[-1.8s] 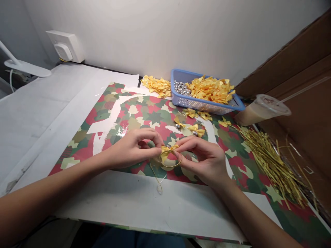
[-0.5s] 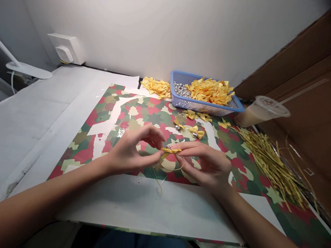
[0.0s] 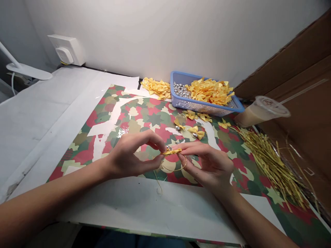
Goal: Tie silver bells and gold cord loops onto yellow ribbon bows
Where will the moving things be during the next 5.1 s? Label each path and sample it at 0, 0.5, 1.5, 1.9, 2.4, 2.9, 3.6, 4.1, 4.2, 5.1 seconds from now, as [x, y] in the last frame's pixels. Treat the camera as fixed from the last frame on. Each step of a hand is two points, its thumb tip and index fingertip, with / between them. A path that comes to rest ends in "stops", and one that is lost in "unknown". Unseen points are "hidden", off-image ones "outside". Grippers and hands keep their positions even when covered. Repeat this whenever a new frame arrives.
yellow ribbon bow with silver bell: [171, 152] [171, 156] [172, 157] [169, 158] [162, 162] [153, 129] [151, 128] [146, 123] [149, 127] [156, 151]
thin gold cord loop: [158, 176] [156, 174] [156, 175] [158, 176] [158, 179] [152, 154] [150, 155] [145, 156] [147, 157] [159, 161]
left hand: [161, 155]/[164, 154] [163, 145]/[167, 143] [168, 158]/[160, 149] [168, 150]/[168, 148] [167, 161]/[169, 150] [159, 131]/[151, 122] [157, 128]/[148, 128] [150, 123]/[141, 124] [154, 128]/[144, 129] [160, 150]/[153, 150]
right hand: [181, 157]/[179, 157] [181, 161]/[179, 165] [179, 152]/[185, 156] [174, 151]/[179, 154] [169, 155]/[170, 153] [151, 177]/[157, 171] [153, 184]/[150, 186] [151, 196]/[148, 199] [156, 187]/[152, 189] [163, 150]/[159, 151]

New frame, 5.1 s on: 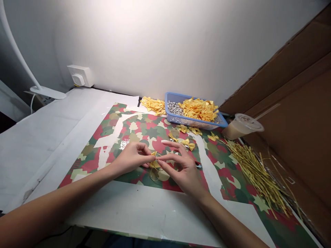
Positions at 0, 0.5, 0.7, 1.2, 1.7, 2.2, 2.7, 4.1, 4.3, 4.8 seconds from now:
yellow ribbon bow with silver bell: [154, 161] [154, 163] [155, 163] [154, 164] [155, 167] [156, 165] [153, 161] [155, 168] stops
thin gold cord loop: [157, 169] [163, 162] [163, 162] [163, 165] [160, 167] [163, 167] [160, 161] [180, 168] [165, 164] [163, 166]
left hand: [158, 160]/[151, 160] [158, 162]/[152, 162] [158, 161]/[152, 162] [158, 162]/[151, 164] [158, 164]/[152, 165] [159, 161]/[151, 163] [158, 158]/[148, 158] [161, 166]/[151, 164] [160, 164]/[152, 164] [157, 163]/[155, 167]
right hand: [160, 160]/[156, 160] [169, 153]/[166, 158] [172, 152]/[169, 156] [179, 161]/[177, 163] [164, 167]/[162, 169] [166, 167]/[162, 168] [183, 161]/[185, 167] [210, 146]/[207, 145] [178, 163]/[176, 163] [157, 169]/[158, 174]

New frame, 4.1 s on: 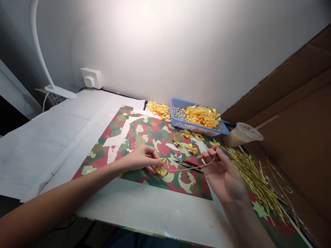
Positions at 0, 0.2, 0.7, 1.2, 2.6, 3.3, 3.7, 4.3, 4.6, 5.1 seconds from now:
yellow ribbon bow with silver bell: [162, 167] [162, 166] [161, 168] [164, 166] [161, 151] [162, 152] [165, 154] [169, 152] [169, 153] [166, 152]
thin gold cord loop: [186, 169] [171, 164] [169, 167] [171, 170] [162, 162] [162, 158] [163, 159] [167, 161] [168, 163] [165, 158]
left hand: [168, 166]/[158, 164] [167, 164]/[159, 164] [163, 164]/[161, 167] [167, 162]/[164, 165] [163, 148]/[157, 142] [163, 151]/[158, 144] [165, 154]/[161, 147] [167, 155]/[166, 148] [167, 154]/[167, 153] [166, 150]/[165, 149]
right hand: [215, 149]/[212, 149] [184, 164]/[182, 165] [164, 169]/[165, 174] [164, 169]/[167, 167] [166, 162]/[167, 157] [164, 157]/[171, 155] stops

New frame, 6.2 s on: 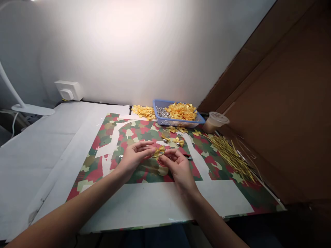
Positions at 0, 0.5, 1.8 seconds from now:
yellow ribbon bow with silver bell: [160, 152] [162, 153] [168, 143]
thin gold cord loop: [159, 158] [160, 161] [166, 151]
left hand: [157, 150]/[155, 143] [161, 153]/[156, 147] [149, 141]/[147, 140]
right hand: [160, 154]/[164, 153] [157, 157]/[163, 156] [175, 134]/[173, 142]

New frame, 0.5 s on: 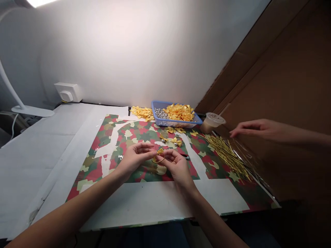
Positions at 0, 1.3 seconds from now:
yellow ribbon bow with silver bell: [160, 153] [166, 142]
thin gold cord loop: [158, 161] [163, 150]
left hand: [159, 152]/[155, 147] [148, 141]/[145, 140]
right hand: [155, 156]/[161, 155] [172, 134]/[171, 141]

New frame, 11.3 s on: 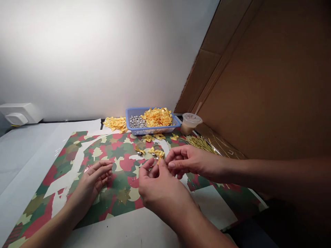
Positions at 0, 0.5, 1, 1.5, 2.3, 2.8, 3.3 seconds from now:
yellow ribbon bow with silver bell: [160, 156] [160, 157] [161, 157] [158, 156] [161, 161] stops
right hand: [167, 166]/[170, 165] [169, 166]/[168, 159] [167, 169]/[169, 168] [164, 168]/[163, 165] [163, 158]/[164, 158] [161, 158]/[161, 159] [162, 160]/[163, 166]

